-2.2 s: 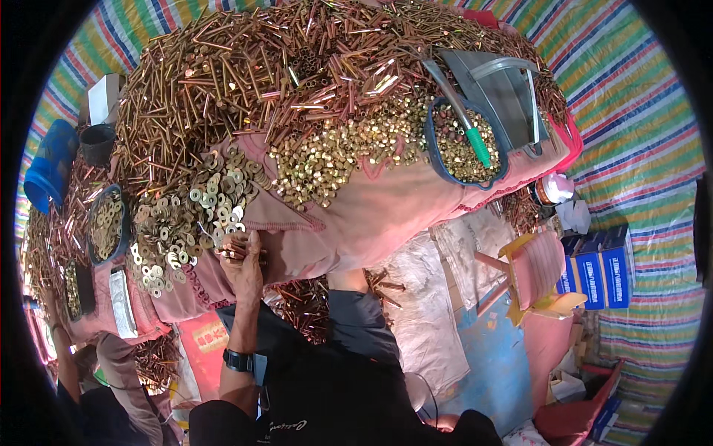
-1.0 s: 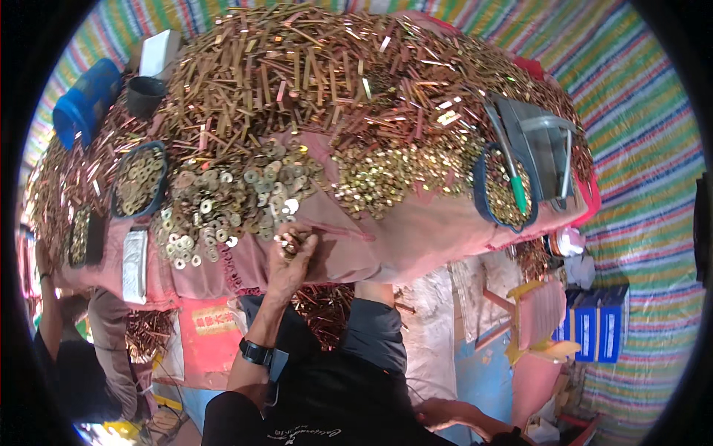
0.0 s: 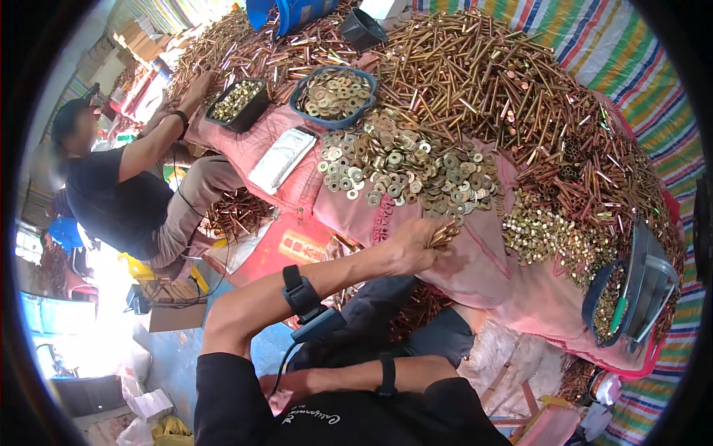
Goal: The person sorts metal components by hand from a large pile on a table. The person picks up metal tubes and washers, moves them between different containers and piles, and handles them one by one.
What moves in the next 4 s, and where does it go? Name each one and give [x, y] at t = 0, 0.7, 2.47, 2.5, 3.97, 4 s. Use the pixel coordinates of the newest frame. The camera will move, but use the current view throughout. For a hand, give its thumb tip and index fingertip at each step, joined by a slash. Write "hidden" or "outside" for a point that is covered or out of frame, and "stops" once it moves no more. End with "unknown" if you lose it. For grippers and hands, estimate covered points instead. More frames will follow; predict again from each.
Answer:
bunch of brass-colored bolts: [443, 235] [467, 228] [457, 244] stops
left hand: [450, 251]/[443, 240] [484, 236]/[480, 232] [468, 247]/[470, 245] stops
right hand: [265, 407]/[254, 400] [336, 387]/[334, 377] [505, 219]/[505, 221] [510, 213]/[511, 212] [507, 220]/[512, 201] [506, 219]/[511, 199]

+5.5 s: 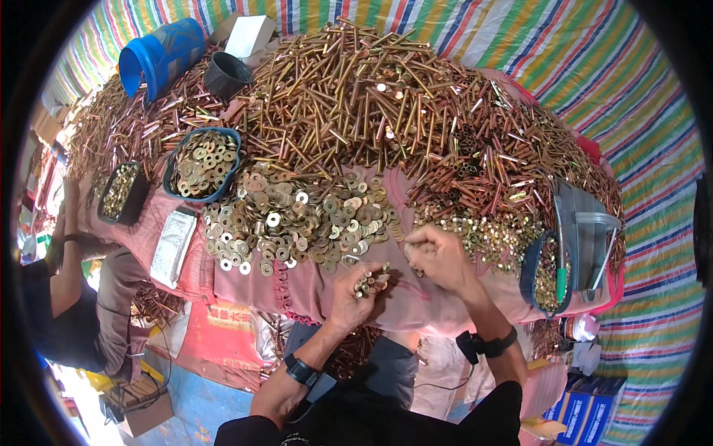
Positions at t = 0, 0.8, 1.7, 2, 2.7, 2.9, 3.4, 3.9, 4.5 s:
copper-colored sleeve anchor: [382, 271] [389, 270] [386, 277] [389, 276] [385, 281] [387, 281] [388, 277] [390, 279] [399, 298]
right hand: [408, 252]/[409, 247] [393, 272]/[391, 259] [405, 268]/[403, 255] [393, 274]/[393, 262] [391, 279]/[391, 269] [381, 284]/[396, 272] [383, 282]/[398, 272] [383, 287]/[397, 276] [409, 266]/[407, 266]

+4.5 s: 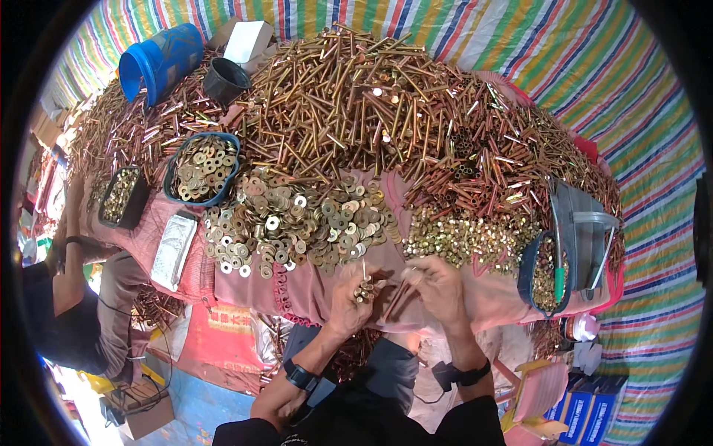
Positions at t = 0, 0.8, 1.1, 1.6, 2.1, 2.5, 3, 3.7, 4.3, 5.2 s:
copper-colored sleeve anchor: hidden hidden hidden hidden [414, 188] [404, 262] [397, 273] [381, 284] [379, 280] [387, 281]
left hand: [374, 285]/[380, 270] [385, 285]/[382, 275] [382, 288]/[379, 279] [380, 288]/[372, 288] [379, 290]/[371, 291] [377, 291]/[369, 290] [380, 291]/[370, 287] [373, 288]/[376, 270] [369, 291]/[374, 274] [380, 290]/[379, 283]
right hand: [406, 268]/[404, 268] [392, 218]/[394, 211] [403, 229]/[402, 229] [403, 246]/[407, 241] [410, 202]/[407, 194] [419, 247]/[418, 241] [404, 266]/[413, 256] [405, 219]/[409, 215] [389, 274]/[385, 262] [388, 284]/[391, 273]

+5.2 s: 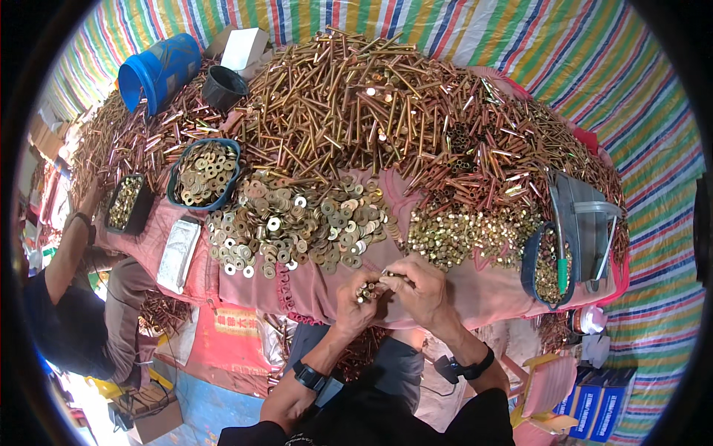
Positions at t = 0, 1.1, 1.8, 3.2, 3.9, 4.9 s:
copper-colored sleeve anchor: [388, 278] [390, 285] [398, 295] hidden hidden hidden
copper-colored sleeve anchor: hidden hidden hidden hidden [421, 194] [397, 264]
right hand: [388, 280]/[391, 269] [382, 291]/[391, 277] [408, 271]/[408, 268] [387, 267]/[387, 272] [411, 197]/[411, 192] [413, 258]/[414, 247]

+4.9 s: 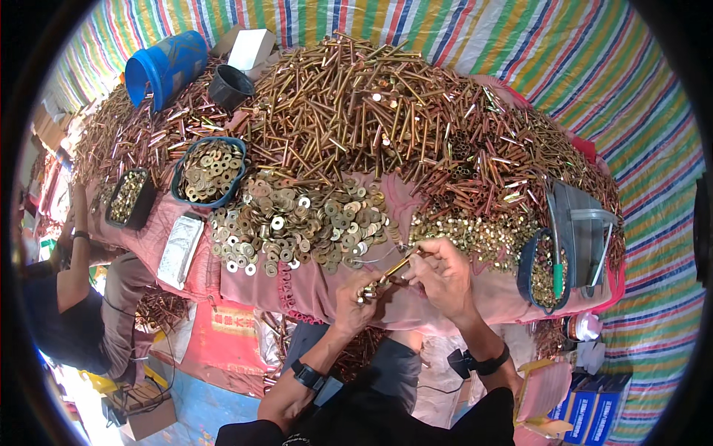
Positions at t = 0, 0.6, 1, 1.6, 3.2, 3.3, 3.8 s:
copper-colored sleeve anchor: [398, 265] [385, 280] [377, 278] [383, 277] [382, 281] stops
right hand: [414, 259]/[415, 249] [407, 279]/[407, 270] [412, 280]/[407, 273] [391, 277]/[388, 267] [381, 288]/[392, 281] [381, 288]/[392, 277] [382, 287]/[388, 275]

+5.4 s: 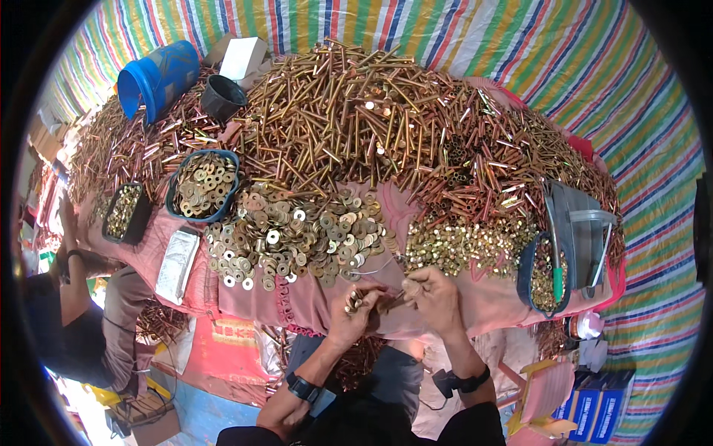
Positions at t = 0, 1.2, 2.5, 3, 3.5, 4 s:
copper-colored sleeve anchor: hidden hidden hidden [388, 276] [392, 275] [374, 301]
left hand: [377, 299]/[380, 285] [372, 303]/[376, 290] [384, 304]/[380, 300] [377, 301]/[377, 297] [375, 301]/[375, 295] [377, 301]/[378, 285]
right hand: [398, 286]/[402, 283] [389, 286]/[389, 296] [408, 198]/[406, 191] [400, 289]/[401, 280] [393, 280]/[415, 240] [377, 301]/[377, 285]

